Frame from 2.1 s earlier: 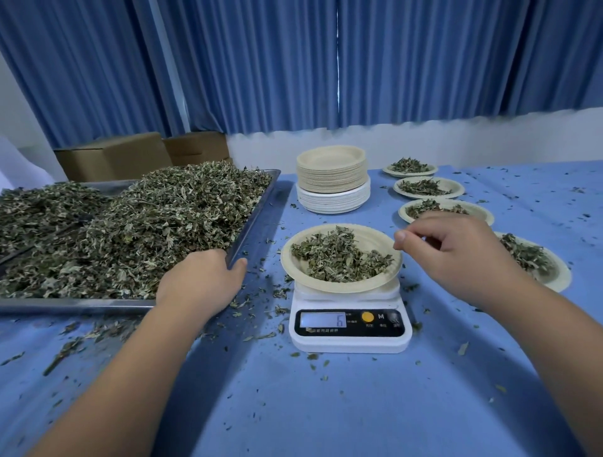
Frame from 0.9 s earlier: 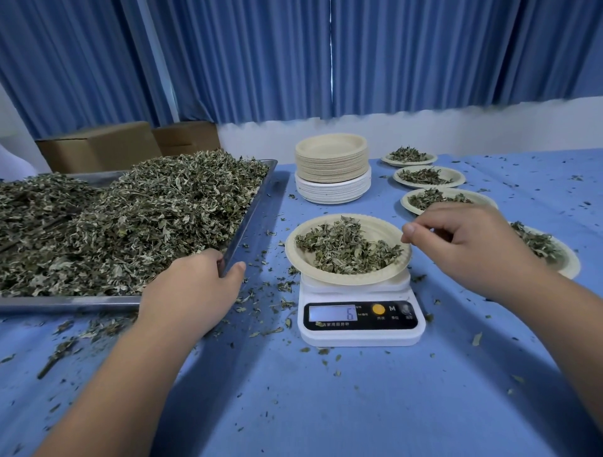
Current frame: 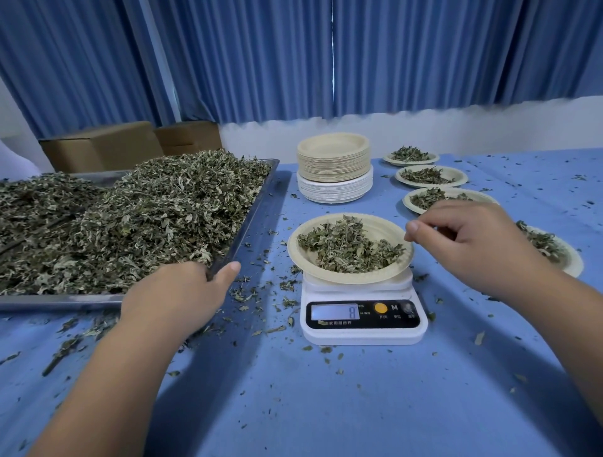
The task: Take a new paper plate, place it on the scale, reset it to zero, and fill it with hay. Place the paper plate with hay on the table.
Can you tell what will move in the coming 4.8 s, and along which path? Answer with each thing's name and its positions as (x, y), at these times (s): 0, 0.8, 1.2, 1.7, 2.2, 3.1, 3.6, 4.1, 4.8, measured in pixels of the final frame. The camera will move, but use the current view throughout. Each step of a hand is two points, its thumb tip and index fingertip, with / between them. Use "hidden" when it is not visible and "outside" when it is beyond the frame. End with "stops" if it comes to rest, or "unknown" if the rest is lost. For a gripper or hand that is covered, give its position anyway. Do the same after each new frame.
beige paper plate: (350, 248) (350, 248) (350, 248) (348, 253) (354, 224) (362, 112) (363, 133) (363, 162) (376, 159)
left hand: (234, 257)/(202, 290) (224, 245)/(211, 236) (267, 264)/(272, 255) (284, 255)/(286, 237) (260, 205)/(274, 203) (318, 88)/(324, 89) (310, 93)/(317, 98) (306, 95)/(314, 98) (291, 106)/(295, 103)
right hand: (408, 225)/(405, 244) (411, 226)/(406, 245) (411, 228)/(408, 241) (405, 244)/(403, 262) (418, 217)/(406, 218) (397, 111)/(399, 105) (382, 138)/(379, 132) (377, 167)/(372, 164) (381, 134)/(378, 135)

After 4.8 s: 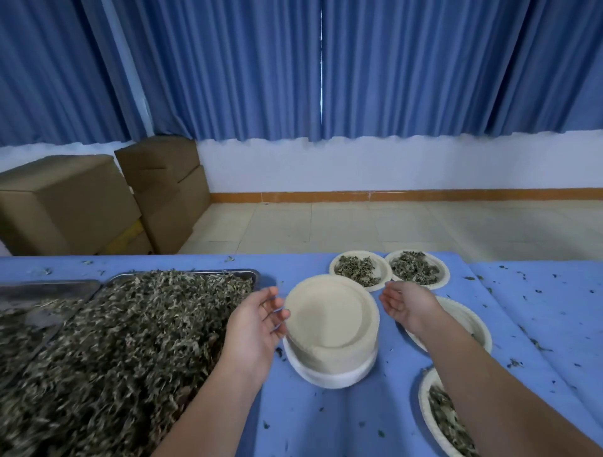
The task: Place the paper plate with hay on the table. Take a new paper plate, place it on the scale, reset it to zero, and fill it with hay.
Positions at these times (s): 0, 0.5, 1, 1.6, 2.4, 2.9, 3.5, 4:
beige paper plate: (331, 312) (331, 312) (331, 312) (331, 312) (320, 315) outside outside outside
left hand: (271, 291)/(278, 292) (273, 435)/(282, 440) outside outside outside outside outside outside
right hand: (385, 287)/(381, 287) (418, 360)/(415, 365) outside (346, 364)/(335, 338) (336, 358)/(328, 350) outside outside outside

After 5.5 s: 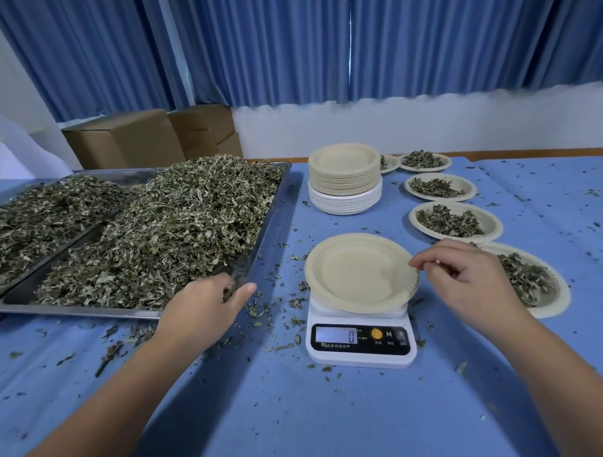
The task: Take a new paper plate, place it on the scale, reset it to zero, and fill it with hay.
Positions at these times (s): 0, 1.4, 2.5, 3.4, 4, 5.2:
handful of hay: (227, 291) (377, 282) (361, 275) stops
left hand: (251, 282)/(223, 300) (390, 247)/(382, 236) (237, 258)/(212, 270) (235, 249)/(225, 248) (256, 275)/(248, 268) (238, 251)/(221, 275)

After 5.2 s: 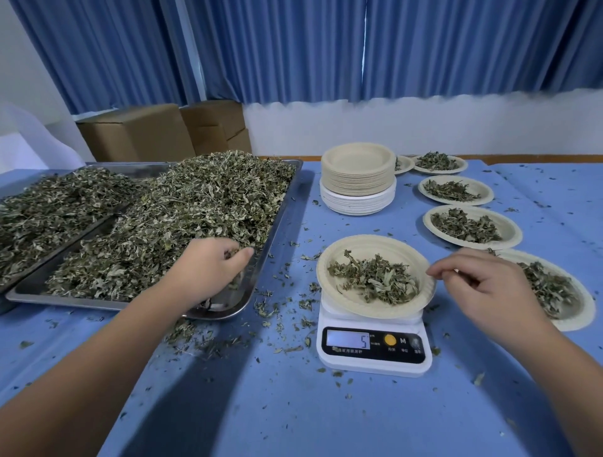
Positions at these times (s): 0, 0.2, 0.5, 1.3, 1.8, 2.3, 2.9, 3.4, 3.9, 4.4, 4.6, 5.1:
handful of hay: (231, 253) (275, 222) (365, 198) hidden hidden hidden hidden hidden hidden hidden hidden hidden
left hand: (250, 248)/(233, 271) (292, 214)/(272, 241) (383, 191)/(359, 219) (301, 286)/(311, 276) (308, 298)/(330, 281) (296, 304)/(324, 282) (308, 320)/(324, 310) (267, 369)/(287, 352) (266, 340)/(306, 311) (246, 358)/(280, 346) (255, 330)/(284, 322) (235, 259)/(250, 236)

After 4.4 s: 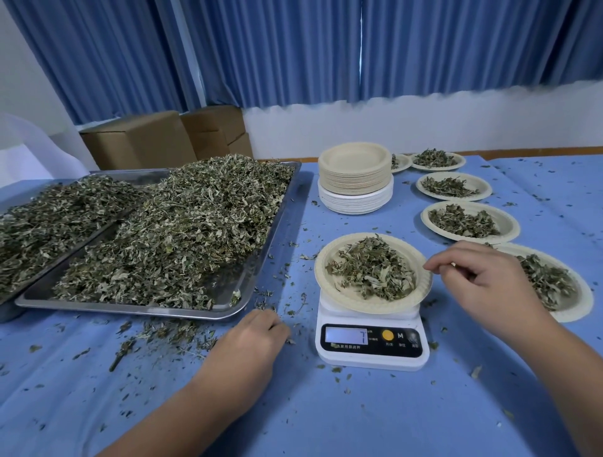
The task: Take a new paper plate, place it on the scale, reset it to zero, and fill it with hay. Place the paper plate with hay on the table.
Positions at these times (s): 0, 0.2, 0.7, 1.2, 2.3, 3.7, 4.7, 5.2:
beige paper plate: (372, 272) (372, 272) (372, 272) (372, 272) (324, 188) (336, 147) (320, 166) (320, 166)
left hand: (245, 357)/(278, 345) (253, 329)/(281, 320) (231, 260)/(245, 237) (314, 269)/(306, 247) (270, 193)/(275, 176) (300, 117)/(297, 114) (306, 123)/(311, 119) (306, 156)/(314, 147)
right hand: (440, 268)/(423, 273) (441, 268)/(424, 273) (439, 268)/(421, 274) (447, 253)/(432, 251) (376, 176)/(367, 170) (358, 146)/(355, 143) (363, 130)/(362, 130) (362, 123)/(355, 124)

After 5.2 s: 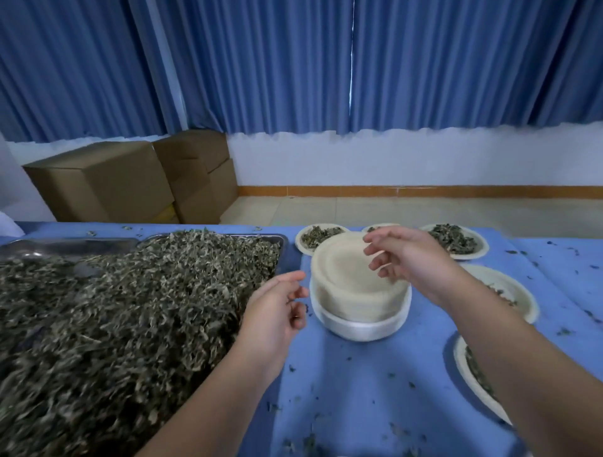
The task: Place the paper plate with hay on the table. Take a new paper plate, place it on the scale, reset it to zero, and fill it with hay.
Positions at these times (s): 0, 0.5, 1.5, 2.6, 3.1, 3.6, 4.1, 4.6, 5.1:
beige paper plate: (358, 265) (358, 265) (358, 265) (351, 268) outside outside outside stops
left hand: (294, 290)/(306, 277) outside outside outside outside outside outside (205, 424)/(194, 373) outside/(222, 440)
right hand: (372, 241)/(363, 244) (450, 402)/(432, 403) (366, 308)/(366, 281) (364, 307)/(356, 307) outside outside outside outside outside

